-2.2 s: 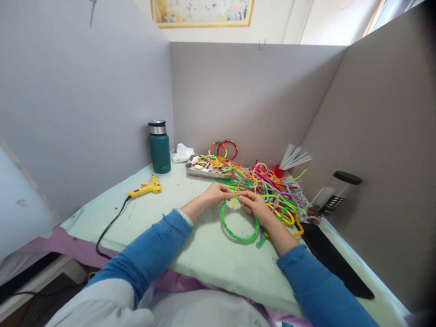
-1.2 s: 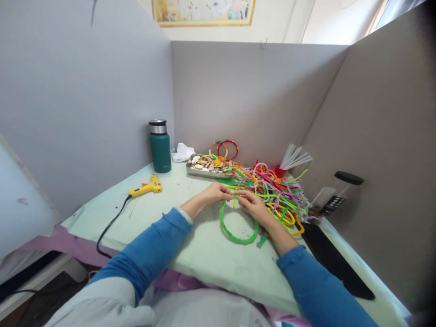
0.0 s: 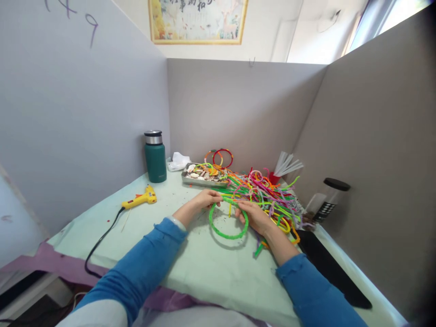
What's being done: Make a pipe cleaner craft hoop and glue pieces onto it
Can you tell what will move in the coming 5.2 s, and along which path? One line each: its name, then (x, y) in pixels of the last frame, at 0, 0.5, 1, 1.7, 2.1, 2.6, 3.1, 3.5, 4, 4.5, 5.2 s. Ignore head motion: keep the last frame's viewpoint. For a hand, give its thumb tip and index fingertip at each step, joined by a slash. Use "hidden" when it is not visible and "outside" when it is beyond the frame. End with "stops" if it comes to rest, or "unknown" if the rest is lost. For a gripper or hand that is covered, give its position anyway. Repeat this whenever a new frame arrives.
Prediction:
left hand: (226, 199)/(222, 202) (229, 202)/(225, 205) (232, 203)/(229, 206) (232, 201)/(227, 208) (227, 198)/(228, 200) (229, 202)/(231, 202) (230, 202)/(232, 202) (230, 204)/(232, 202) (229, 203)/(231, 202) (229, 203)/(228, 203) (229, 205)/(229, 205)
right hand: (238, 204)/(234, 205) (238, 202)/(238, 204) (237, 204)/(235, 202) (238, 203)/(235, 205) (236, 203)/(235, 205) (235, 205)/(230, 204) (235, 204)/(231, 207) (233, 205)/(231, 206) (236, 204)/(232, 213) stops

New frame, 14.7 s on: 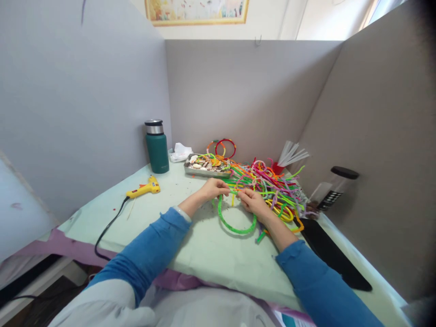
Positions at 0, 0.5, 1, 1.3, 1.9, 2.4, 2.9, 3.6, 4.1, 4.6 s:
green pipe cleaner hoop: (237, 212) (236, 212) (236, 211) (237, 209) (242, 210) (247, 205) (241, 211) (237, 212) stops
left hand: (231, 192)/(229, 193) (232, 192)/(230, 192) (231, 193)/(228, 194) (231, 186)/(230, 191) (231, 188)/(234, 185) (232, 189)/(236, 187) (233, 189)/(229, 190) (232, 186)/(228, 190) (231, 188)/(228, 184) (231, 190)/(231, 184)

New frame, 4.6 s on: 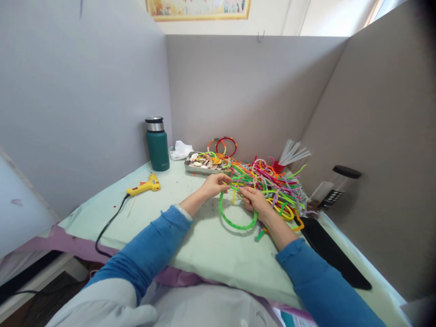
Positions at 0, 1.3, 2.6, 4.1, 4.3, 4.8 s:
left hand: (232, 188)/(232, 183) (232, 187)/(230, 188) (235, 189)/(227, 192) (233, 184)/(230, 192) stops

